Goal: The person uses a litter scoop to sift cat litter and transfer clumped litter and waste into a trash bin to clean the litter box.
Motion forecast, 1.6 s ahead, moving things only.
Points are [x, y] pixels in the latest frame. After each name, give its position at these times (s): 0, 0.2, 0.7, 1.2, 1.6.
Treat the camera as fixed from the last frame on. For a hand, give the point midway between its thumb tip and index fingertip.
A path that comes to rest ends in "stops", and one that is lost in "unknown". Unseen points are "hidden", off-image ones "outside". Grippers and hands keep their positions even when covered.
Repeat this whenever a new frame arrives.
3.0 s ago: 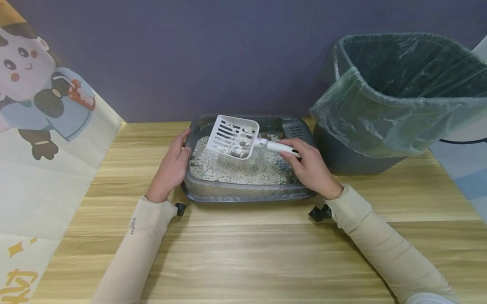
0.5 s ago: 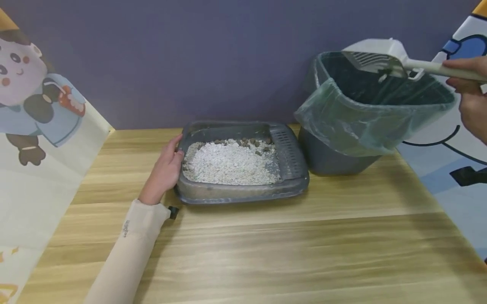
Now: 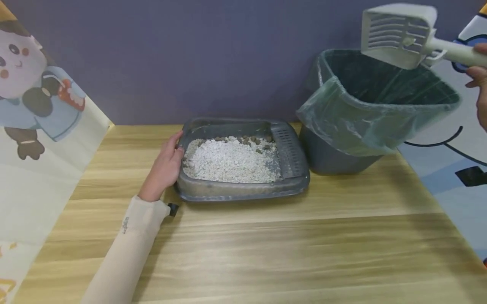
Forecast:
white slotted litter scoop: hidden hidden [261, 142] [247, 136] hidden

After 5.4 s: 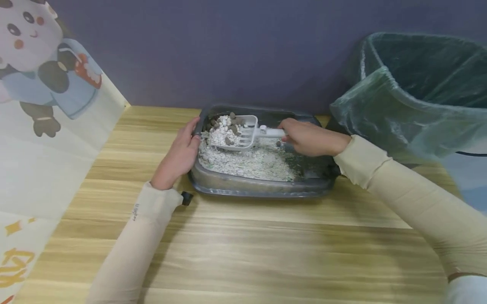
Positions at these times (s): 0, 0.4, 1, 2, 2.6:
white slotted litter scoop: [247, 133] [259, 132] [264, 121] [260, 151] hidden
right hand: [282, 136] [294, 144] stops

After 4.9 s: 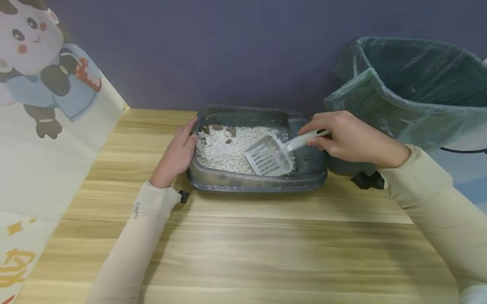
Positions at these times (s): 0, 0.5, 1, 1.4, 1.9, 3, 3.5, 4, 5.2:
white slotted litter scoop: [280, 151] [249, 164] [244, 163] [248, 151] [252, 137] [266, 119] [271, 137] [269, 144] hidden
right hand: [307, 140] [272, 166] [271, 169] [281, 158] [287, 154] [300, 141] [303, 149] [307, 152] unknown

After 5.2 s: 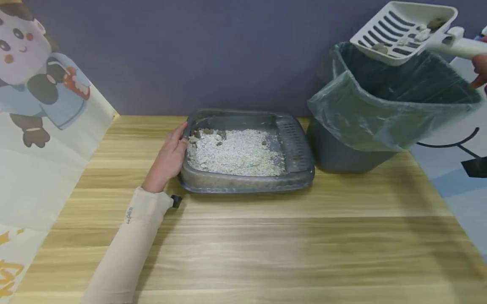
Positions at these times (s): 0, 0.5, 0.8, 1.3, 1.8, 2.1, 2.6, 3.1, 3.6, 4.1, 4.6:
white slotted litter scoop: hidden hidden hidden [256, 123] [242, 133] [239, 133] [231, 135] [224, 141] [226, 136] [244, 130] [248, 127]

